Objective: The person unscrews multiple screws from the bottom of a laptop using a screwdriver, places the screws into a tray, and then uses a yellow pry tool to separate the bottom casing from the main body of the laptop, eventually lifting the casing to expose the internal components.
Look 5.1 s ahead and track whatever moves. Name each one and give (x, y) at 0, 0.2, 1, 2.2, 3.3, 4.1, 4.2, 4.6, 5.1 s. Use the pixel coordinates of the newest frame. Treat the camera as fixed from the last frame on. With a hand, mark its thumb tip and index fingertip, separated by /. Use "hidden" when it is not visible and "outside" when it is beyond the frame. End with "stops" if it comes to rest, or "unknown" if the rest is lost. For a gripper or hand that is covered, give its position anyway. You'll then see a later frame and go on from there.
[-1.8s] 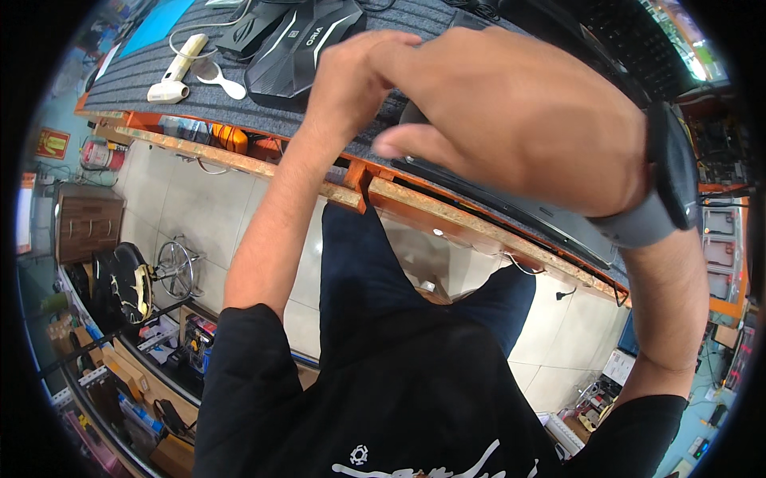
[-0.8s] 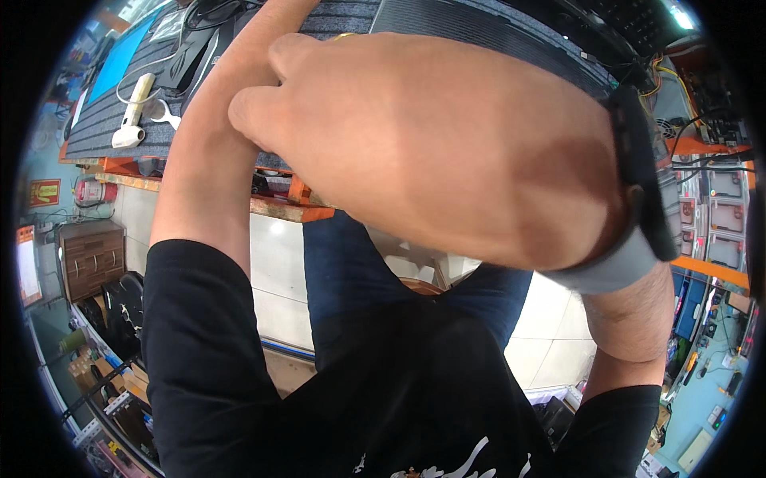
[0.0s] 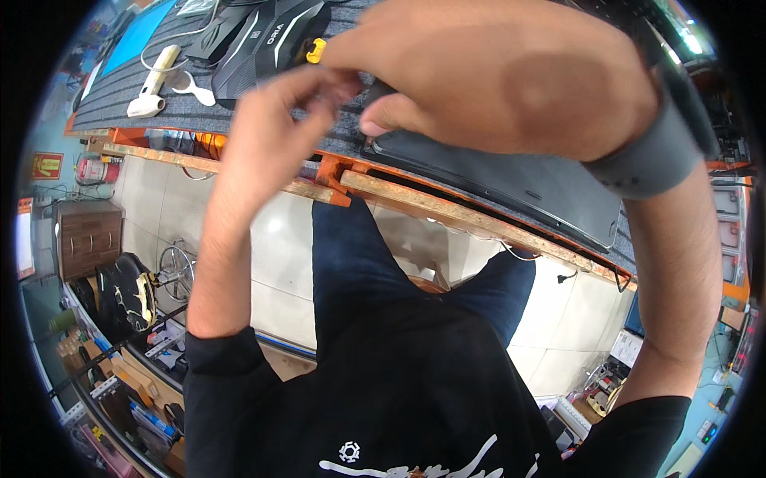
dark gray screwdriver: (378, 98) (373, 97) (470, 52) (631, 196) (634, 200) (641, 198) stops
black and yellow tool case: (270, 50) (270, 50) (270, 50) (270, 50) (270, 50) (268, 57) (254, 69) (190, 84) (198, 91)
yellow pry tool: hidden hidden hidden hidden hidden hidden hidden (247, 41) (241, 59)
left hand: (329, 101)/(343, 87) (365, 153)/(364, 136) (372, 145)/(371, 138) outside outside (283, 100)/(259, 47) (268, 89)/(256, 48) (206, 63)/(201, 48) (207, 67)/(206, 54)
right hand: (452, 104)/(425, 75) (382, 105)/(365, 78) (546, 45)/(535, 38) (644, 211)/(637, 204) (636, 207)/(638, 204) (667, 204)/(676, 193) (655, 190)/(665, 176) (294, 51)/(302, 49) (255, 45)/(256, 43)

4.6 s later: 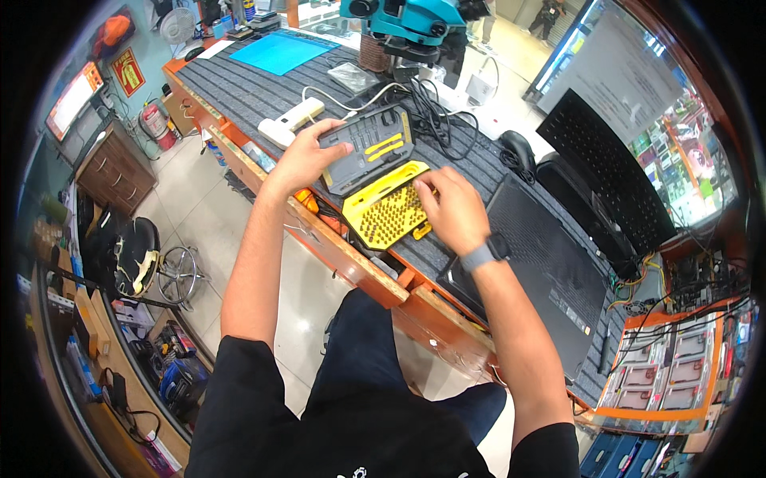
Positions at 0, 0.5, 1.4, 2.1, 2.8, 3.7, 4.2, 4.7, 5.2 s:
black laptop: (539, 275) (539, 275) (539, 275) (539, 275) (539, 275) (539, 297) (602, 307) (674, 255) (722, 301)
black and yellow tool case: (378, 179) (375, 186) (407, 181) (416, 168) (401, 175) stops
yellow pry tool: (385, 152) (372, 160) (595, 369) (595, 392) (597, 381) (537, 403) (602, 401) (705, 312) (705, 305)
left hand: (352, 148)/(348, 129) (347, 149)/(344, 133) (390, 211)/(405, 165) (415, 184)/(405, 154) (425, 124)/(419, 125) (576, 266)/(561, 242) (612, 231)/(586, 222) (588, 106)/(589, 120) (671, 328)/(731, 253)
right hand: (422, 188)/(425, 188) (386, 157)/(385, 154) (591, 374)/(598, 363) (595, 390)/(591, 380) (598, 379)/(588, 376) (535, 392)/(517, 389) (599, 377)/(580, 403) (696, 287)/(690, 295) (692, 293)/(690, 277)

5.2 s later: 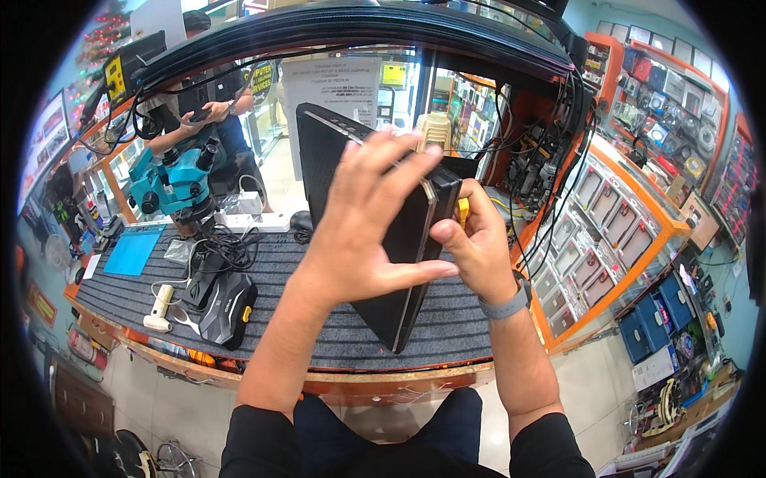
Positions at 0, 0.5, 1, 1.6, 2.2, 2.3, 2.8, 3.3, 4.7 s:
black laptop: (371, 227) (374, 225) (360, 221) (370, 217) (327, 251) (318, 255) (300, 259) (303, 254) (291, 283)
yellow pry tool: (463, 210) (481, 215) (486, 139) (487, 128) (435, 249) (442, 247) (404, 224) (398, 224) (376, 330)
left hand: (439, 265)/(422, 151) (415, 229)/(411, 175) (342, 210)/(332, 155) (376, 245)/(336, 179) (369, 239)/(367, 186) (379, 245)/(371, 189) (379, 247)/(378, 190) (383, 251)/(385, 191) (381, 228)/(378, 175)
right hand: (425, 223)/(435, 206) (446, 197)/(442, 202) (471, 126)/(472, 152) (475, 122)/(467, 131) (423, 251)/(425, 231) (419, 247)/(425, 225) (407, 232)/(405, 209) (406, 230)/(408, 216) (383, 338)/(394, 337)

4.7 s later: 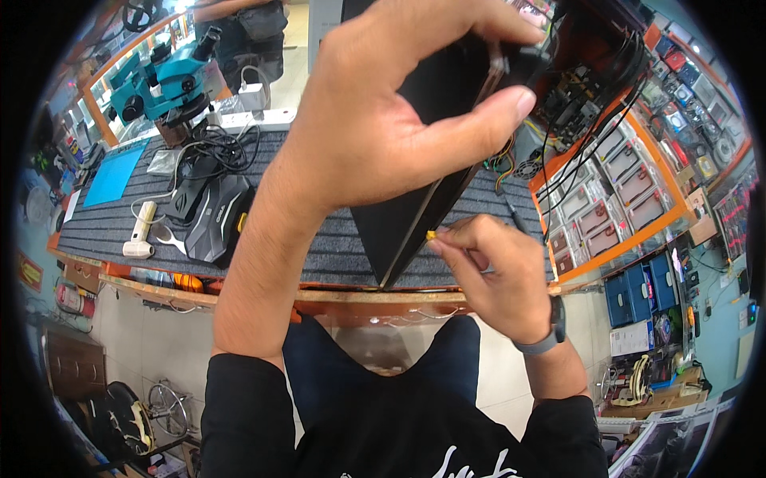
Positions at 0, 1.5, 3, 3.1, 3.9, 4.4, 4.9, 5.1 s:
black laptop: (425, 119) (451, 83) (339, 15) (346, 9) (339, 11) outside (517, 95) (426, 105)
yellow pry tool: (434, 237) (532, 85) outside outside hidden hidden (504, 161) (491, 233)
left hand: (515, 93)/(539, 29) (490, 127)/(526, 43) (519, 139)/(526, 77) (521, 141)/(528, 81) (528, 146)/(530, 87) (494, 133)/(510, 53) (516, 113)/(508, 29) outside
right hand: (442, 247)/(457, 246) (548, 98)/(568, 66) outside outside outside outside (514, 159)/(509, 154) (493, 235)/(492, 231)

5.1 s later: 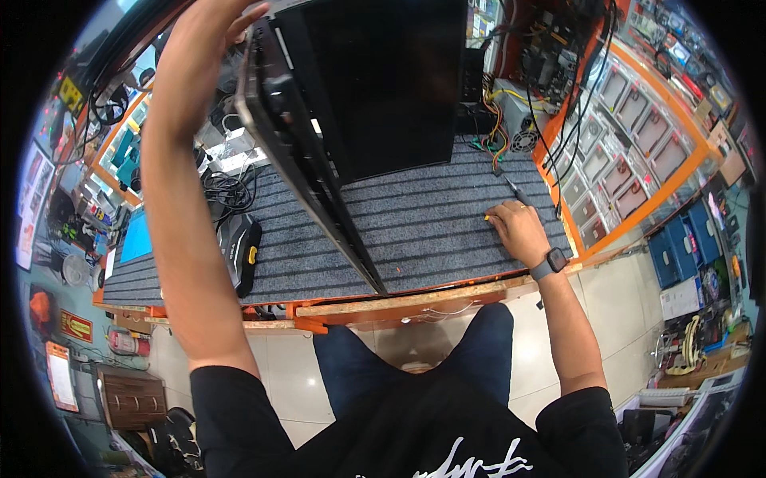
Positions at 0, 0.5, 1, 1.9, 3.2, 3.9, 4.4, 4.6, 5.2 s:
black laptop: (329, 131) (320, 133) (276, 207) (471, 153) (450, 135) (449, 136) (436, 122) (424, 112) (417, 85)
yellow pry tool: (491, 217) (507, 224) (507, 224) hidden (495, 219) (479, 267) (527, 149) (529, 129) (531, 76)
left hand: outside (293, 21)/(275, 30) (177, 95)/(153, 125) (299, 198)/(295, 185) (396, 215)/(369, 109) (506, 191)/(526, 31) (511, 201)/(548, 53) (518, 202)/(559, 61) (520, 190)/(556, 106)
right hand: (493, 219)/(492, 215) (385, 279)/(335, 299) (406, 277)/(363, 271) (623, 241)/(611, 208) (505, 224)/(509, 218) (500, 281)/(510, 267) (583, 179)/(607, 145) (582, 103)/(577, 75) (550, 36)/(541, 51)

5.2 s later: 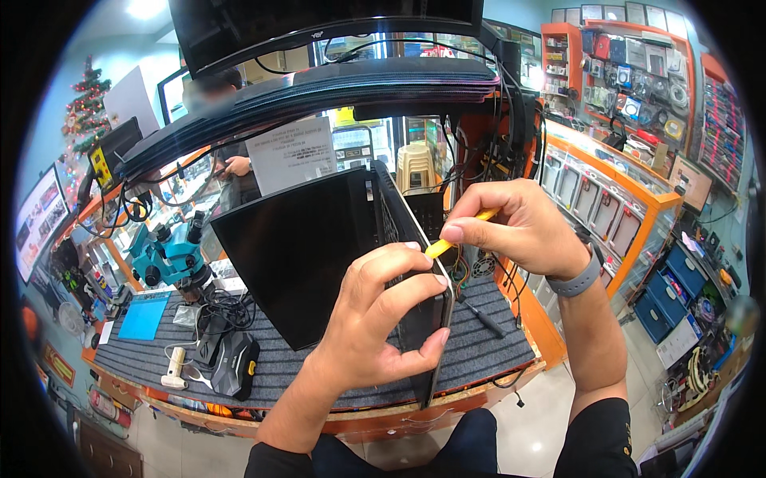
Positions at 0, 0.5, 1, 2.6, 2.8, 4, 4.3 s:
black laptop: (371, 263) (369, 259) (365, 255) (361, 249) stops
yellow pry tool: (461, 232) (407, 182) (395, 166) (393, 173) (390, 172) (391, 158) (391, 154)
left hand: (437, 329)/(443, 281) (445, 330)/(454, 281) (450, 334)/(456, 282) (454, 335)/(462, 282) (453, 335)/(462, 281) (457, 330)/(471, 280) (459, 331)/(473, 281)
right hand: (447, 225)/(448, 231) (405, 174)/(413, 173) (383, 165)/(390, 163) (394, 170)/(402, 168) (389, 167)/(395, 162) (385, 166)/(392, 158) (389, 145)/(397, 140)

